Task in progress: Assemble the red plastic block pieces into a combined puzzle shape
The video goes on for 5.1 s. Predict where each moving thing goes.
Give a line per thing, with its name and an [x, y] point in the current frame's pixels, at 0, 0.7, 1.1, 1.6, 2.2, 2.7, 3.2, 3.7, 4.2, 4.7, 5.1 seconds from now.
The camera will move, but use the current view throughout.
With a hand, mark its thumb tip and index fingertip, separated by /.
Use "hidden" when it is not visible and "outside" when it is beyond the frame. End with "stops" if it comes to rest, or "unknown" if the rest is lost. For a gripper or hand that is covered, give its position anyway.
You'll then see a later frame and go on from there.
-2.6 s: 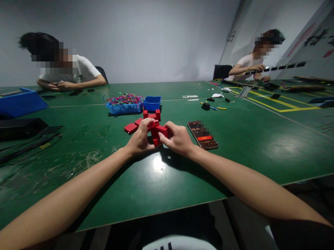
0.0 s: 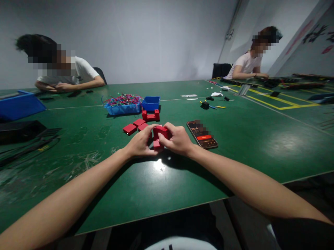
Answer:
red notched puzzle frame: [157, 143] [157, 144] [157, 144] [156, 144] [157, 144] [157, 145] [157, 143] [156, 137] [156, 138] [156, 138] [155, 134]
left hand: [159, 150]/[161, 126] [159, 152]/[161, 128] [159, 152]/[161, 128] [158, 151]/[160, 128] [158, 151]/[159, 128] [160, 152]/[161, 130] [159, 149]/[158, 126] [159, 145]/[156, 121] [158, 144]/[157, 120] [159, 144]/[155, 117] [159, 145]/[155, 123]
right hand: [160, 136]/[162, 135] [160, 135]/[163, 135] [160, 136]/[164, 137] [160, 136]/[163, 136] [159, 136]/[162, 137] [159, 138]/[161, 139] [158, 136]/[161, 138] [159, 135]/[166, 139] [159, 137]/[164, 140] [159, 135]/[163, 140] [164, 128]/[165, 134]

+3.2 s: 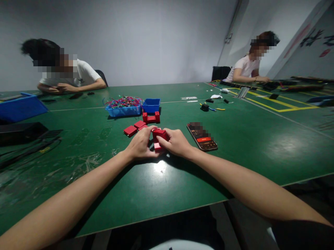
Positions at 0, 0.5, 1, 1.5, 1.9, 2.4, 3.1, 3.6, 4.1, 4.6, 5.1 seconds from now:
red notched puzzle frame: [158, 145] [156, 138] [157, 140] [156, 140] [156, 136] [157, 137] stops
flat red plastic block: [161, 134] [163, 133] [162, 135] [163, 135] [167, 130] [165, 131] [162, 133] [162, 134] [162, 139] stops
left hand: [160, 151]/[158, 128] [159, 147]/[157, 122] [159, 146]/[157, 122] [159, 146]/[155, 119] [160, 146]/[155, 124] [160, 149]/[157, 126] stops
right hand: [158, 137]/[161, 140] [159, 137]/[166, 141] [160, 138]/[164, 142] [160, 137]/[163, 142] [165, 129]/[165, 136] [160, 132]/[160, 136] [157, 133]/[159, 143] [156, 135]/[159, 144] [157, 133]/[165, 146] [157, 133]/[159, 143] [157, 132]/[160, 142]

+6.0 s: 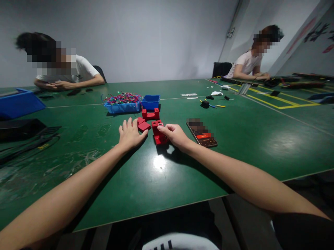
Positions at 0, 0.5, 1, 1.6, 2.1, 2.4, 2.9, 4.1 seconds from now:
red notched puzzle frame: [159, 133] [159, 134] [157, 136] [160, 132] [156, 149] [154, 145] [156, 139] [153, 136]
flat red plastic block: [163, 138] [163, 137] [162, 138] [166, 129] [164, 150] [160, 143] [160, 135] [158, 131]
flat red plastic block: hidden hidden hidden [145, 126] hidden hidden hidden [170, 130]
left hand: [147, 130]/[137, 120] [147, 130]/[139, 123] [149, 134]/[142, 128] [154, 130]/[153, 126] [160, 137]/[155, 134] [142, 119]/[152, 122] [164, 149]/[160, 122] [162, 145]/[157, 120]
right hand: [157, 127]/[165, 135] [158, 127]/[165, 135] [157, 128]/[164, 136] [166, 121]/[160, 124] [154, 135]/[162, 138] [156, 128]/[164, 133] [162, 128]/[163, 130] [167, 120]/[167, 125]

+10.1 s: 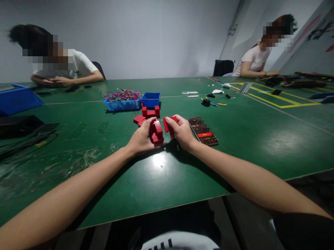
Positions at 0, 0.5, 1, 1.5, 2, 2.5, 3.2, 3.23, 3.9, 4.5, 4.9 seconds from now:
flat red plastic block: [170, 124] [168, 125] [168, 125] [168, 126] [168, 126] [169, 125] [167, 125] [166, 125] [166, 125] [164, 129] [160, 132]
left hand: [163, 144]/[158, 119] [162, 143]/[157, 119] [162, 143]/[157, 119] [162, 144]/[157, 120] [161, 144]/[157, 120] [162, 142]/[154, 117] [161, 140]/[153, 118] [161, 140]/[153, 118] [160, 140]/[152, 118] [160, 142]/[157, 120] [161, 146]/[162, 125]
right hand: [166, 117]/[171, 124] [162, 123]/[166, 126] [161, 124]/[166, 126] [161, 124]/[167, 126] [161, 125]/[167, 126] [163, 120]/[167, 124] [161, 127]/[165, 119] [161, 127]/[165, 119] [160, 130]/[164, 118] [158, 134]/[155, 126] [158, 132]/[156, 126]

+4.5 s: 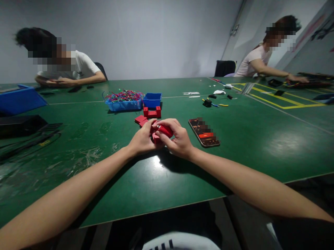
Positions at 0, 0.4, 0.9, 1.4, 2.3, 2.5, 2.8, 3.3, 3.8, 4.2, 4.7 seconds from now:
flat red plastic block: [165, 130] [161, 133] [163, 137] [164, 133] [164, 127] stops
left hand: [161, 143]/[159, 121] [162, 146]/[163, 125] [161, 146]/[162, 123] [162, 145]/[161, 125] [166, 146]/[162, 123] [166, 147]/[162, 122] [166, 147]/[163, 122] [167, 149]/[163, 123] [165, 144]/[157, 120] stops
right hand: [160, 134]/[157, 126] [159, 132]/[157, 126] [159, 136]/[153, 134] [158, 135]/[155, 131] [161, 128]/[158, 124] [159, 131]/[157, 124] [158, 133]/[157, 124] [158, 137]/[158, 126] [157, 137]/[159, 121] [157, 143]/[157, 126] [156, 140]/[155, 123]

